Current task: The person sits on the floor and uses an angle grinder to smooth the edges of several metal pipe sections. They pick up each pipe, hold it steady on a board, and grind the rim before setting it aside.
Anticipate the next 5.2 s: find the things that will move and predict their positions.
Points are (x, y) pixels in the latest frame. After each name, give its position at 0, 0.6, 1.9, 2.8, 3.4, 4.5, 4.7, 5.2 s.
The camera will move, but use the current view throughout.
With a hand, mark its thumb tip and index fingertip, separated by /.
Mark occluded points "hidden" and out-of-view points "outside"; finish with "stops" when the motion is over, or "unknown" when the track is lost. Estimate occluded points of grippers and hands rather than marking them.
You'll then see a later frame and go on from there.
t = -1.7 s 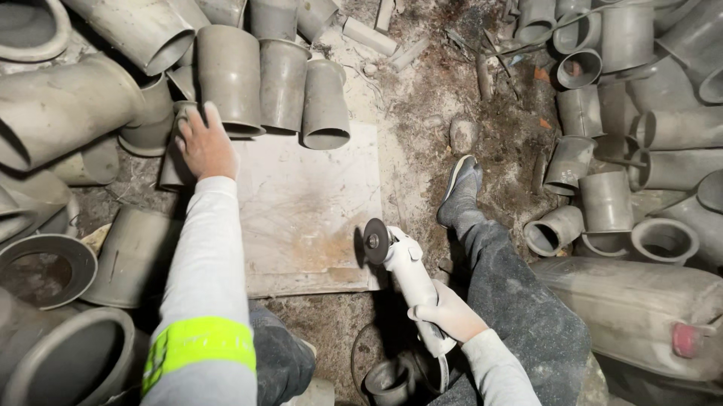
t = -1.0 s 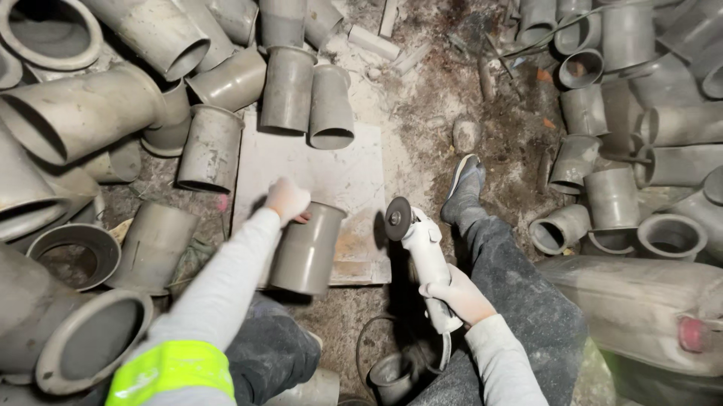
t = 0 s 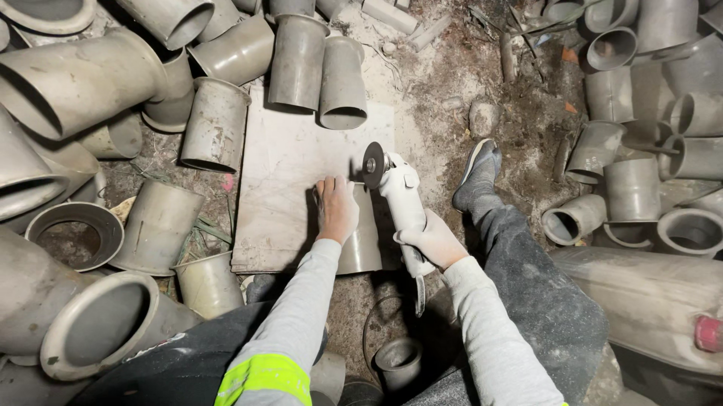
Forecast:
white angle grinder: (404, 205) (404, 206) (404, 228) (408, 247) (412, 265) (423, 303) (426, 304) (443, 261)
left hand: (351, 185)/(347, 185) (355, 184)/(350, 187) (355, 186)/(351, 189) (356, 185)/(352, 189) (357, 185)/(352, 189) (364, 186)/(359, 187) (361, 186)/(354, 186) (275, 148)/(265, 149)
right hand: (400, 236)/(406, 220) (398, 239)/(403, 221) (401, 263)/(406, 242) (411, 285)/(414, 261) (412, 304)/(417, 277) (419, 346)/(426, 317) (424, 343)/(425, 313) (440, 290)/(437, 276)

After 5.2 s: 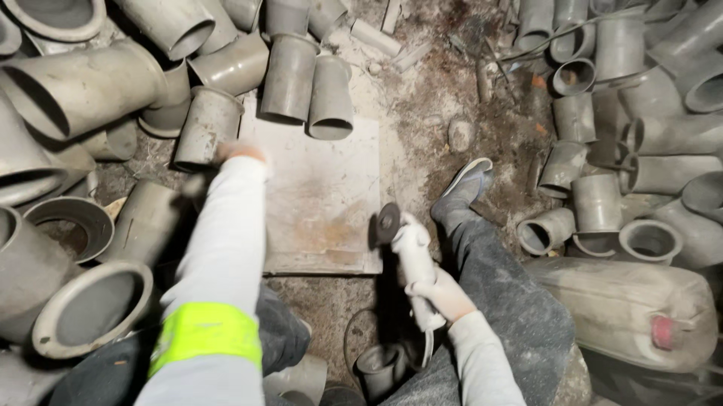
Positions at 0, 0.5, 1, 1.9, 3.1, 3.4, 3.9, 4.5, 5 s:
white angle grinder: (416, 262) (410, 261) (401, 263) (418, 237) (387, 185) (387, 188) (387, 193) (387, 201) (389, 211)
dull gray flanged pipe section: (330, 97) (330, 97) (332, 93) (331, 205) (351, 209) stops
left hand: (262, 154)/(252, 155) (380, 151)/(379, 122) (330, 115)/(329, 104) (329, 166)/(323, 154) (341, 167)/(338, 167) stops
right hand: (412, 288)/(411, 276) (406, 291)/(406, 272) (399, 293)/(401, 272) (409, 269)/(412, 256) (381, 209)/(384, 202) (381, 213)/(385, 202) (381, 219)/(385, 205) (381, 228)/(385, 216) (383, 240)/(388, 229)

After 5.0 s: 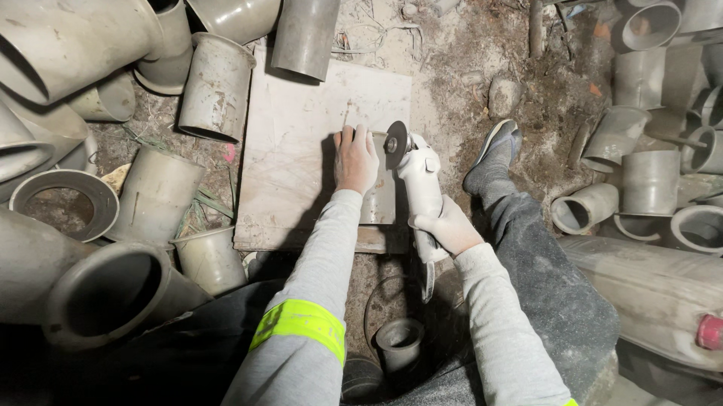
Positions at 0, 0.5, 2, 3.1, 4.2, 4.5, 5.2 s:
white angle grinder: (423, 188) (422, 202) (423, 240) (459, 248) (429, 247) (428, 247) (444, 228)
dull gray flanged pipe section: (378, 180) (378, 181) (377, 180) (339, 195) hidden hidden hidden
gray pipe section with wide rim: (123, 297) (123, 297) (123, 297) (123, 297) (123, 297) (144, 276) (357, 216)
left hand: (371, 135)/(366, 133) (370, 135)/(366, 134) (370, 135)/(365, 133) (329, 148)/(318, 142) (180, 255)/(139, 212) (156, 289)/(143, 299) (366, 168)/(362, 162)
right hand: (414, 222)/(419, 208) (414, 236)/(420, 219) (419, 276)/(425, 252) (450, 282)/(451, 264) (423, 277)/(423, 264) (424, 277)/(424, 263) (434, 261)/(437, 243)

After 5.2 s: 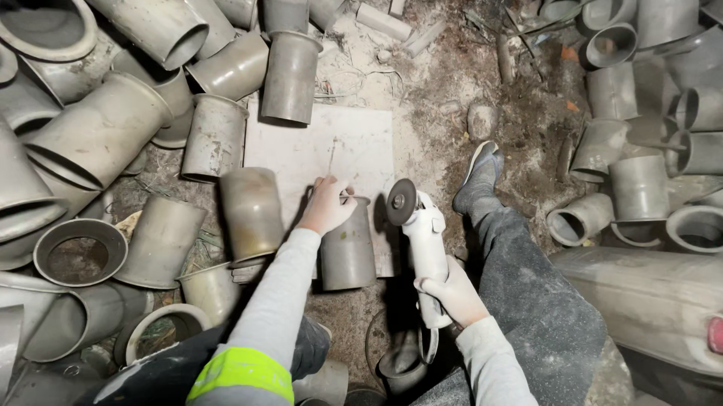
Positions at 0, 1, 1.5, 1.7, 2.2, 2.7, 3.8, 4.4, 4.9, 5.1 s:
white angle grinder: (427, 248) (409, 218) (412, 226) (421, 223) (423, 233) (412, 225) (407, 226) (409, 231) (410, 241) (411, 246)
gray pipe section with wide rim: (347, 244) (359, 242) (363, 244) (359, 244) (360, 244) (362, 244) stops
right hand: (419, 281)/(423, 264) (404, 251)/(413, 233) (410, 263)/(413, 241) (419, 257)/(422, 241) (419, 268)/(424, 251) (407, 261)/(412, 243) (405, 259)/(412, 242) (405, 266)/(413, 246) (406, 277)/(412, 254) (410, 282)/(415, 259)

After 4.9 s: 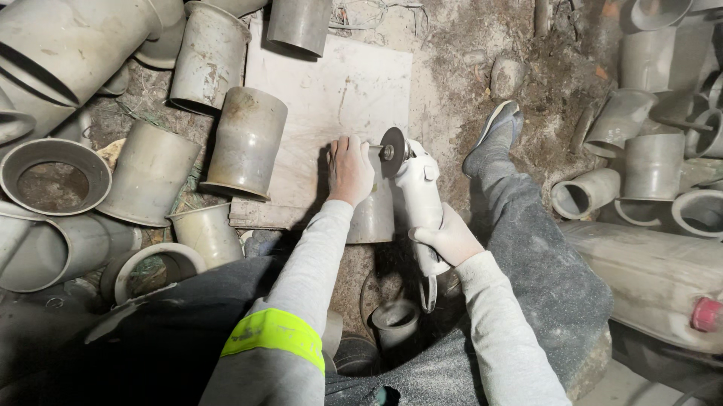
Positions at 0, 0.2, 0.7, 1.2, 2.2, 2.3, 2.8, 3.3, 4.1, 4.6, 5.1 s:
white angle grinder: (420, 197) (421, 202) (424, 215) (425, 228) (425, 264) (425, 266) (453, 246) (439, 261) (423, 243) (434, 236) (446, 233)
gray pipe section with wide rim: (372, 196) (372, 197) (371, 194) (374, 194) (376, 191) (375, 191) (354, 180) hidden hidden hidden hidden
rust-stained flanged pipe section: (244, 143) (244, 143) (244, 143) (244, 143) (244, 143) (244, 143) (244, 143) (244, 143) (268, 147) (328, 135) (346, 151)
left hand: (367, 145)/(363, 147) (367, 144)/(363, 147) (369, 143)/(364, 144) (371, 143)/(365, 144) (373, 142)/(368, 141) (373, 141)/(367, 140) (340, 136)/(339, 134) outside (265, 119)/(260, 94) (351, 99)/(343, 95) (362, 222)/(359, 215)
right hand: (414, 234)/(420, 211) (416, 239)/(423, 217) (421, 252)/(427, 229) (421, 265)/(428, 239) (418, 306)/(425, 277) (418, 307)/(425, 278) (441, 284)/(442, 266) (424, 283)/(432, 263) (414, 277)/(421, 258) (424, 267)/(428, 248) (433, 264)/(436, 249)

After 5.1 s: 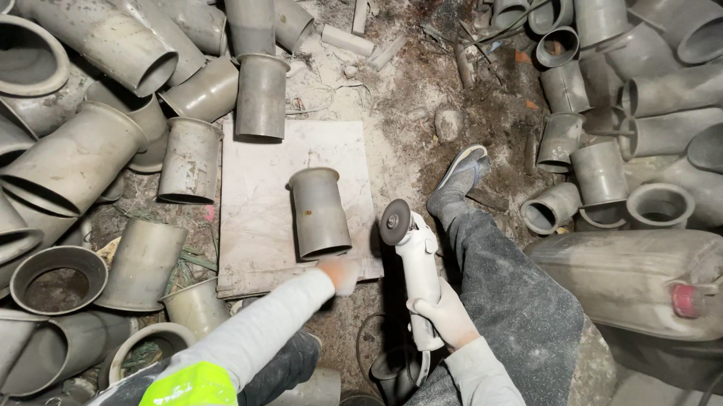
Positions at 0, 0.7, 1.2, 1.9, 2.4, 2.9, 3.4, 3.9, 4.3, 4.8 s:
white angle grinder: (419, 271) (386, 204) (367, 186) (367, 188) (367, 192) (371, 203) (377, 214) (383, 222) (385, 232) (390, 243)
rust-stained flanged pipe section: (320, 213) (333, 215) (334, 215) stops
left hand: (345, 276)/(343, 270) (315, 178)/(310, 174) (315, 180)/(310, 178) (318, 179)/(314, 176) stops
right hand: (413, 303)/(414, 288) (380, 236)/(386, 217) (365, 215)/(376, 195) (366, 217)/(375, 198) (367, 223)/(372, 196) (370, 235)/(376, 209) (378, 246)/(387, 223) (384, 256)/(392, 233) (388, 266)/(393, 241) (394, 278)/(399, 252)

